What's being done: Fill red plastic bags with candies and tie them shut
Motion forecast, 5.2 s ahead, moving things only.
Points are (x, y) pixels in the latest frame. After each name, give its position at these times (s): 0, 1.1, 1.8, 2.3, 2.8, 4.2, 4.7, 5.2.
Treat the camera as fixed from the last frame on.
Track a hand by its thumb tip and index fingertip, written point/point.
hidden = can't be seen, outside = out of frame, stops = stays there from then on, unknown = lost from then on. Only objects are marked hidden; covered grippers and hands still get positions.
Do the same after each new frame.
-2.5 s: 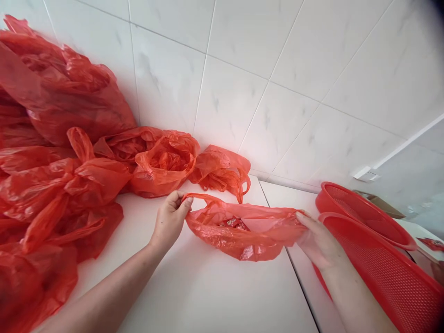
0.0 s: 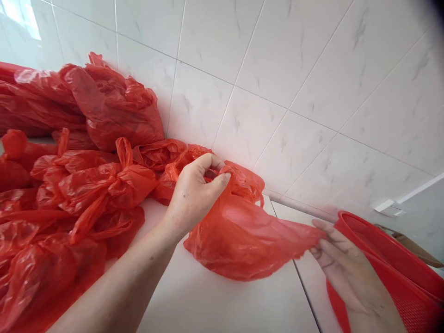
red plastic bag: (243, 239) (344, 264) (328, 254) (342, 249) (332, 247) hidden (63, 128) outside
left hand: (228, 175)/(228, 176) (265, 218)/(276, 216) (257, 227)/(265, 227) (254, 215)/(252, 221) (252, 222)/(251, 223) unknown
right hand: (326, 242)/(322, 227) (251, 243)/(248, 245) (266, 206)/(264, 224) (267, 228)/(257, 221) (267, 215)/(257, 208) unknown

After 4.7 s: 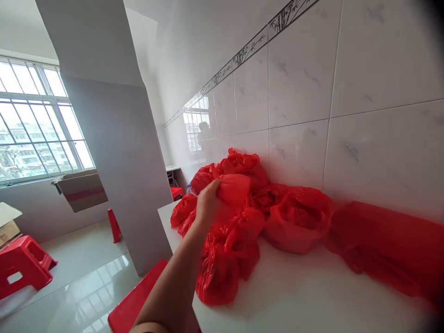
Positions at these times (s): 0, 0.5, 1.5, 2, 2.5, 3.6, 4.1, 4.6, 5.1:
red plastic bag: (231, 194) (212, 206) (236, 210) (257, 213) (257, 213) (257, 213) (257, 213) (257, 213) hidden
red plastic bag: hidden hidden hidden outside outside (390, 314) (389, 316) outside outside
left hand: (219, 199)/(227, 183) (227, 211)/(225, 201) (361, 291)/(374, 276) (387, 279)/(365, 246) (357, 279)/(364, 294) (332, 259)/(344, 266) outside (331, 308)/(347, 302) outside

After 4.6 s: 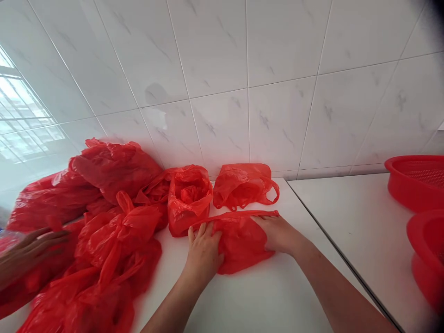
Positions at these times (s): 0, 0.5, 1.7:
red plastic bag: (241, 240) (250, 251) (245, 242)
left hand: (215, 251)/(223, 238) (234, 267)/(241, 261) (223, 234)/(216, 219)
right hand: (271, 245)/(250, 223) (264, 239)/(258, 240) (259, 225)/(254, 225)

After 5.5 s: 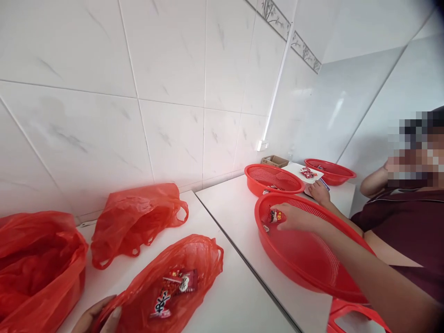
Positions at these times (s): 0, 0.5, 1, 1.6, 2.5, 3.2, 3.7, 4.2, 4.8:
red plastic bag: hidden (181, 289) (184, 287) (174, 293) (159, 270) (168, 300) (172, 290) (171, 288) hidden
handful of wrapped candies: hidden hidden (251, 228) (158, 290) hidden hidden hidden hidden hidden

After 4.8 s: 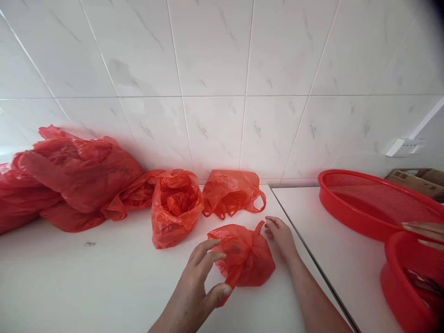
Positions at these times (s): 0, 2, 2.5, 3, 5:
red plastic bag: hidden (240, 220) (238, 254) (236, 310) (254, 268)
left hand: (230, 285)/(228, 262) (223, 220)/(219, 204) (224, 237)/(226, 235) (236, 270)/(238, 249) (223, 291)/(255, 285)
right hand: (268, 221)/(265, 219) (256, 245)/(258, 252) unknown

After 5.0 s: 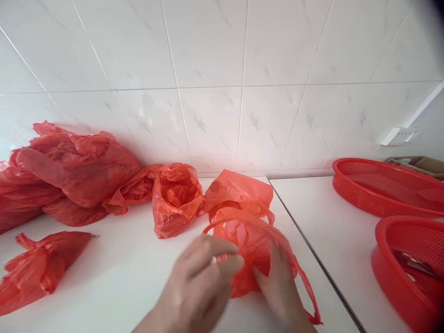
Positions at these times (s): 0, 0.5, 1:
red plastic bag: (251, 252) (238, 266) (242, 260)
left hand: (221, 268)/(250, 260) (214, 259)/(226, 251) (221, 266)/(235, 250)
right hand: (256, 261)/(264, 234) (266, 277)/(258, 266) (266, 260)/(261, 238)

